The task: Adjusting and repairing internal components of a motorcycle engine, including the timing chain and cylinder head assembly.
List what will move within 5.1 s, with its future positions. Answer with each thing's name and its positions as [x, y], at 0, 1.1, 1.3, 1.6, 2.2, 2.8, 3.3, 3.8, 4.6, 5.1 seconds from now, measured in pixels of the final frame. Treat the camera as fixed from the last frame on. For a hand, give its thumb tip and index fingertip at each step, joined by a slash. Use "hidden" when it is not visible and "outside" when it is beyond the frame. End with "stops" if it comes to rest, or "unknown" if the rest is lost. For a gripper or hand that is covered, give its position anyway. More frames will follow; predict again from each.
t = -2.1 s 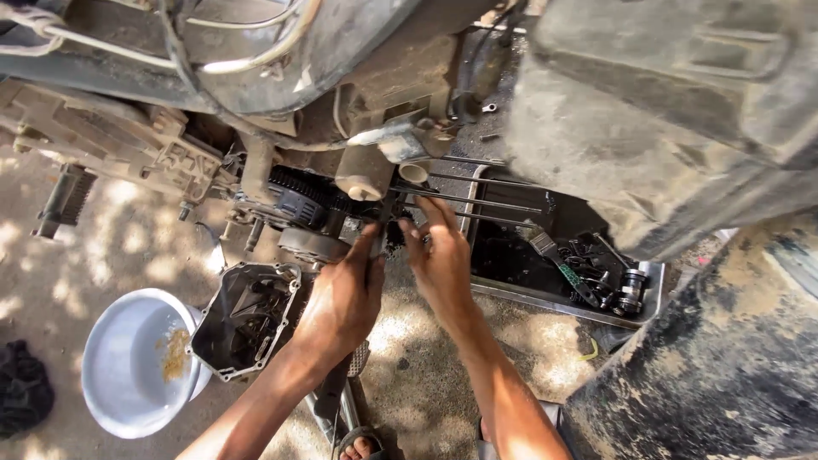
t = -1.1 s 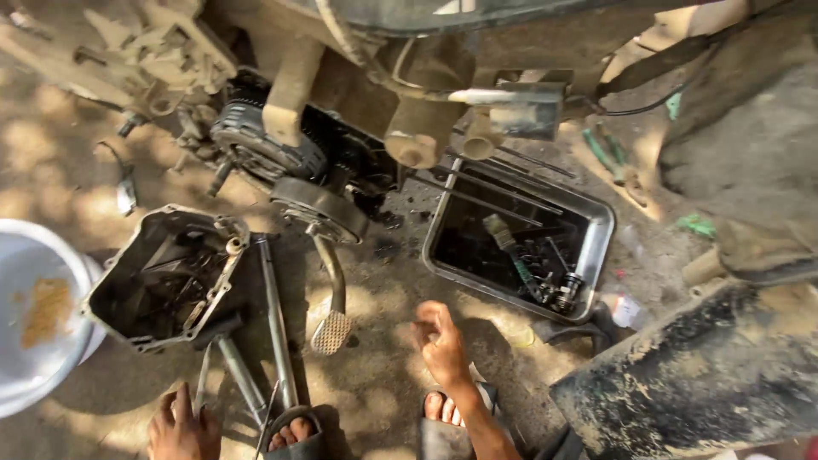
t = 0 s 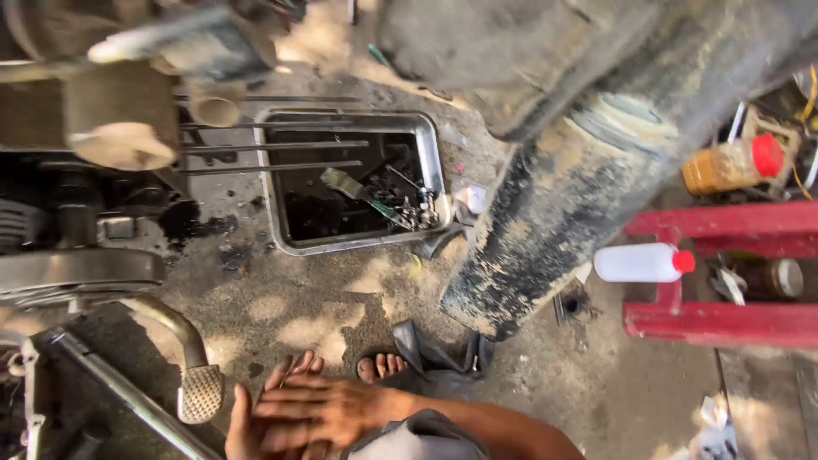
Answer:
long flat steel tire lever: hidden hidden [388, 360] [315, 324] [375, 214] [356, 189] [343, 187] [345, 192] [363, 194] [369, 195]
left hand: [245, 383]/[291, 360] [272, 437]/[284, 417] outside/[259, 449] outside/[187, 448] [157, 263]/[90, 230] [146, 253]/[104, 236] [143, 255]/[100, 243] [152, 243]/[109, 236] [145, 242]/[100, 236] [140, 243]/[98, 236]
right hand: [303, 430]/[276, 437] [362, 364]/[362, 359] [383, 367]/[379, 360] [312, 331]/[291, 327] [397, 212]/[387, 204] [368, 180]/[369, 177] [361, 181]/[361, 176] [368, 183]/[365, 179] [378, 183]/[374, 172] [379, 183]/[372, 180]

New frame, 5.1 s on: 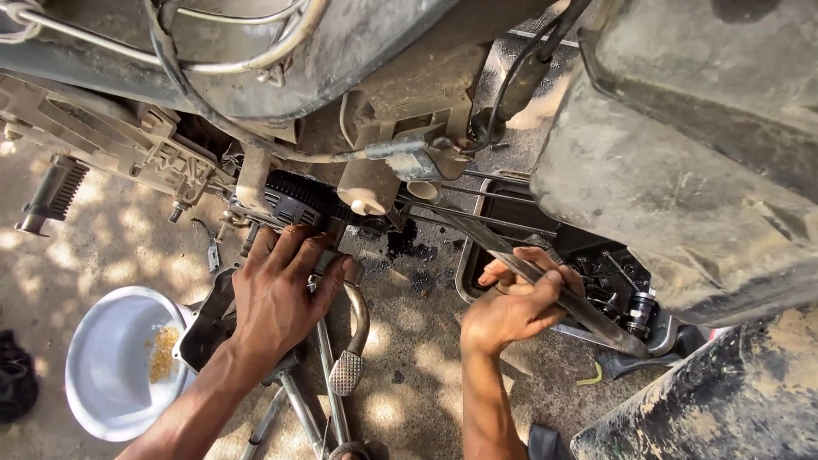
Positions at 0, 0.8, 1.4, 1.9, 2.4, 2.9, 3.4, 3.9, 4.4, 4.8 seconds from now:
long flat steel tire lever: [534, 279] [530, 270] [529, 273] [535, 277] [518, 270] [508, 263] [513, 264] [544, 283] [540, 277] [516, 267]
right hand: [550, 271]/[544, 265] [544, 264]/[544, 262] [546, 267]/[549, 262] [544, 266]/[544, 260] [536, 261]/[533, 258] [521, 260]/[520, 255] [537, 262]/[537, 259] [544, 266]/[548, 263] [538, 262]/[538, 258] [531, 255]/[526, 247]

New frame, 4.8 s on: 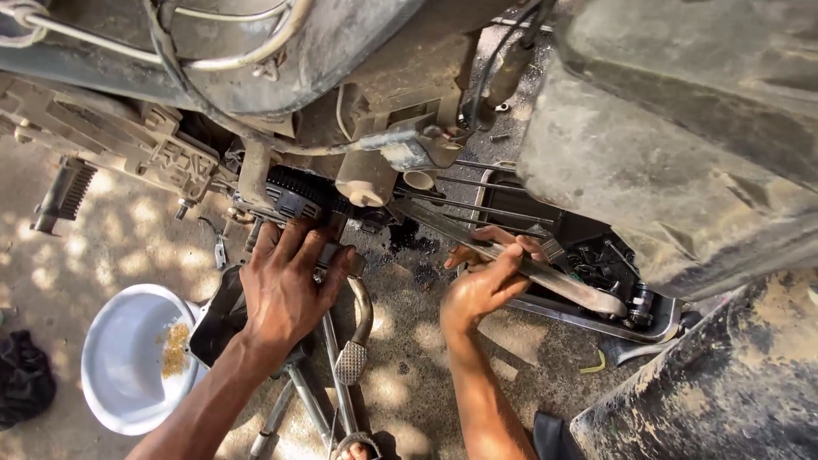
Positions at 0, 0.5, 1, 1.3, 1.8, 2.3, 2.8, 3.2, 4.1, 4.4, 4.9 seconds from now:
long flat steel tire lever: [511, 258] [519, 260] [536, 273] [527, 267] [519, 261] [526, 261] [519, 261] stops
right hand: [526, 245]/[521, 238] [537, 251]/[534, 247] [538, 254]/[530, 245] [539, 257]/[529, 244] [538, 252]/[531, 244] [532, 253]/[529, 246] [524, 244]/[524, 240] [519, 249]/[522, 242] stops

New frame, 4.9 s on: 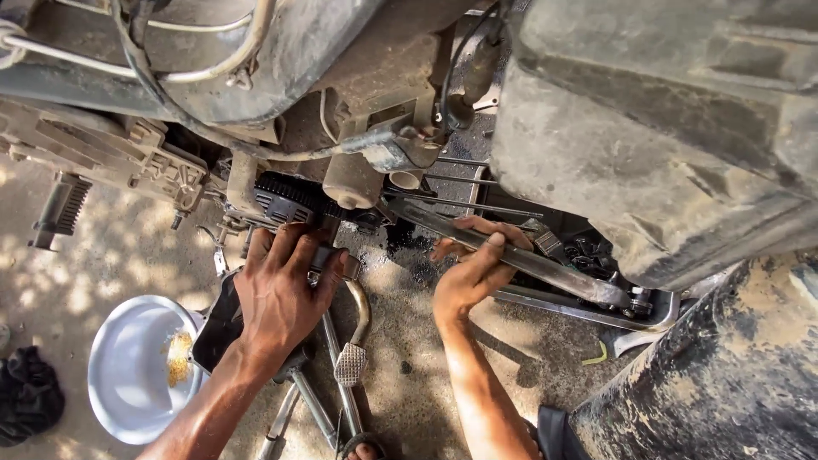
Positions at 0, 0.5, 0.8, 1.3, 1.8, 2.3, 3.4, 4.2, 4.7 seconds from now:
long flat steel tire lever: [507, 253] [516, 254] [506, 254] [515, 257] [525, 260] [528, 261] [510, 280] [494, 319] [488, 305]
right hand: [509, 238]/[506, 233] [520, 239]/[517, 232] [515, 242]/[510, 233] [515, 244]/[517, 235] [514, 241]/[513, 234] [513, 243]/[507, 235] [487, 260]/[487, 244] [460, 285]/[463, 278] [458, 275]/[451, 273]

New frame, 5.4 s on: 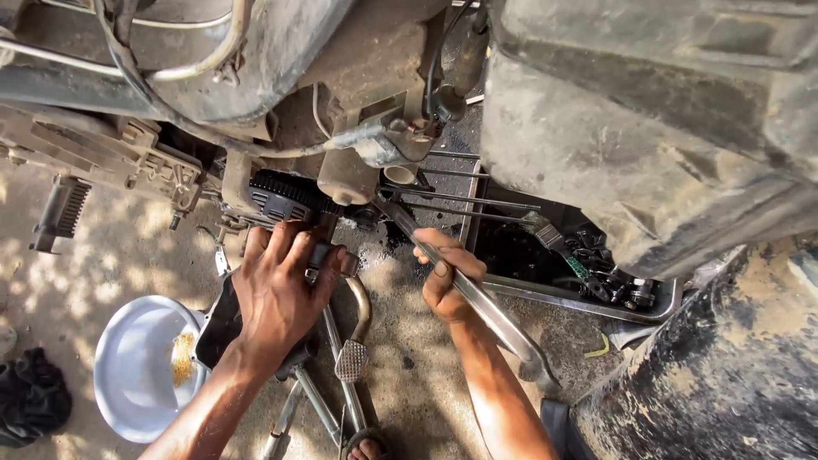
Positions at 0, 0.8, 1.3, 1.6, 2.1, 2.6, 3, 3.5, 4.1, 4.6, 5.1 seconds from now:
long flat steel tire lever: [470, 291] [475, 297] [490, 304] [476, 288] [481, 283] [510, 300] [500, 281] [525, 260] [518, 243] [536, 224] [526, 202]
right hand: [446, 270]/[442, 255] [449, 276]/[454, 268] [457, 270]/[461, 258] [446, 254]/[433, 253] [446, 255]/[450, 245] [471, 265]/[473, 249] [494, 270]/[480, 248] [484, 231]/[474, 222] [477, 236]/[480, 226] [609, 213]/[587, 199] [578, 224]/[550, 225]

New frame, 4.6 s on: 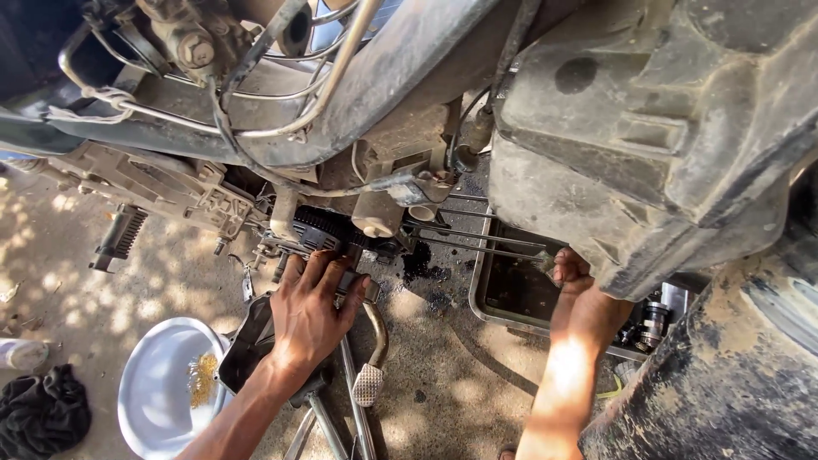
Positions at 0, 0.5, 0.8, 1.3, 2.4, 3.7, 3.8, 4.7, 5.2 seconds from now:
long flat steel tire lever: [550, 259] [540, 239] [516, 238] [508, 239] [511, 242] [510, 238] stops
right hand: [617, 251]/[597, 238] [588, 261]/[562, 260] [576, 255]/[547, 258] [529, 240]/[551, 232] [525, 237]/[560, 249] [520, 229]/[545, 224] [504, 222]/[528, 217] [494, 235]/[534, 230] [481, 230]/[524, 225]

